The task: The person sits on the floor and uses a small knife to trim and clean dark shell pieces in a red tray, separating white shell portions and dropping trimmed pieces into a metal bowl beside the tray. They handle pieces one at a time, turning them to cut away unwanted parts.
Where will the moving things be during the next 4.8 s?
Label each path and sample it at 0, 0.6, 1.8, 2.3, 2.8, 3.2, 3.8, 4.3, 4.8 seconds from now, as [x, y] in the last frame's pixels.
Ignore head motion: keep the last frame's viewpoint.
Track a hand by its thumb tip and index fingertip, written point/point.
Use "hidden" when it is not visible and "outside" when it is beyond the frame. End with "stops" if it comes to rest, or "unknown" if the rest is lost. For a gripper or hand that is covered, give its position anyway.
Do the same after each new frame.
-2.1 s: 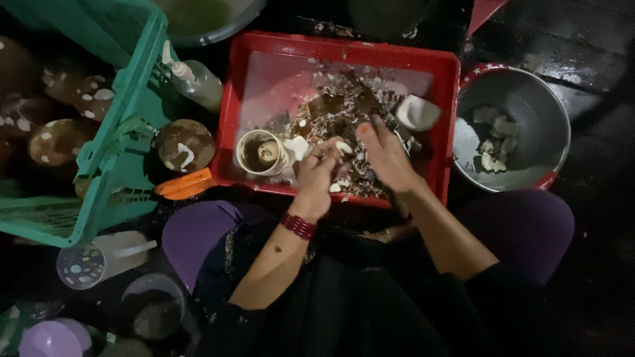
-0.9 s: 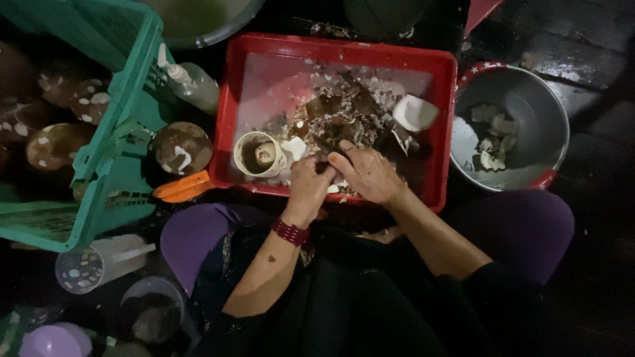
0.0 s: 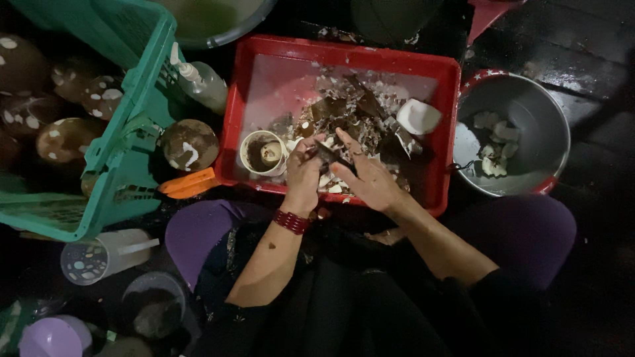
small dark knife: [333, 156] [336, 153] [338, 151] [335, 144] [335, 156] [331, 155] [407, 136] [471, 119] [424, 132]
small brown-skinned coconut piece: [316, 155] [319, 158] [321, 157] [321, 157] [317, 159] [320, 161] [359, 164] [415, 151] [477, 137]
left hand: [325, 152]/[324, 137] [329, 156]/[332, 148] [335, 161]/[334, 137] [333, 163]/[331, 154] [329, 163]/[332, 138] [326, 169]/[328, 154] [351, 162]/[351, 157] [321, 166]/[315, 152] [310, 141]/[317, 133]
right hand: [334, 164]/[341, 124] [338, 164]/[342, 135] [339, 163]/[343, 144] [339, 156]/[348, 148] [338, 167]/[339, 129] [331, 167]/[339, 142] [359, 164]/[359, 141] [460, 137]/[469, 108] [365, 146]/[371, 124]

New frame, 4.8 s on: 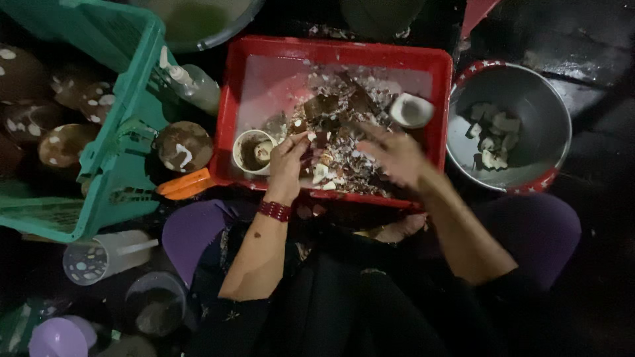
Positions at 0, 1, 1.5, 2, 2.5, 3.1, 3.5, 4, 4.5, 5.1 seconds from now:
small dark knife: [420, 126] [328, 155] [328, 153] [330, 152] [332, 152] [332, 148] stops
small brown-skinned coconut piece: [309, 138] [309, 155] [310, 154] [314, 152] [311, 154] [313, 156] [315, 146] [318, 148] [322, 147] [327, 160]
left hand: [306, 139]/[313, 131] [315, 156]/[325, 144] [317, 156]/[324, 144] [321, 151]/[324, 143] [317, 149]/[323, 144] [322, 155]/[325, 148] [319, 148]/[320, 135] [332, 152]/[329, 134] [331, 154]/[330, 136] [340, 161]/[340, 149]
right hand: [360, 142]/[367, 120] [330, 163]/[340, 149] [332, 162]/[342, 144] [346, 137]/[348, 138] [334, 160]/[339, 148] [333, 156]/[345, 144] [348, 142]/[350, 141] [338, 152]/[338, 119] [334, 157]/[334, 125] [338, 147]/[348, 135]

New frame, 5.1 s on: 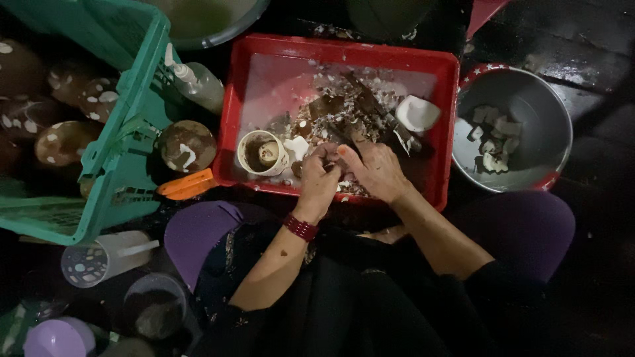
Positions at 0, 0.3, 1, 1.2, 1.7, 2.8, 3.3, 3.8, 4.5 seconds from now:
small brown-skinned coconut piece: [329, 161] [324, 153] [322, 154] [323, 158] [324, 150] [328, 159] [319, 151] [316, 153] [323, 153]
left hand: [342, 163]/[342, 150] [331, 154]/[334, 140] [329, 156]/[329, 146] [333, 158]/[333, 146] [333, 154]/[335, 140] [345, 163]/[342, 162] [325, 146]/[323, 146] [330, 153]/[323, 149] [333, 154]/[330, 148]
right hand: [342, 149]/[351, 136] [338, 158]/[337, 131] [339, 153]/[343, 135] [340, 150]/[346, 144] [345, 151]/[343, 135] [339, 153]/[350, 164] [334, 157]/[337, 126] [334, 153]/[350, 148] [376, 120]/[371, 145]

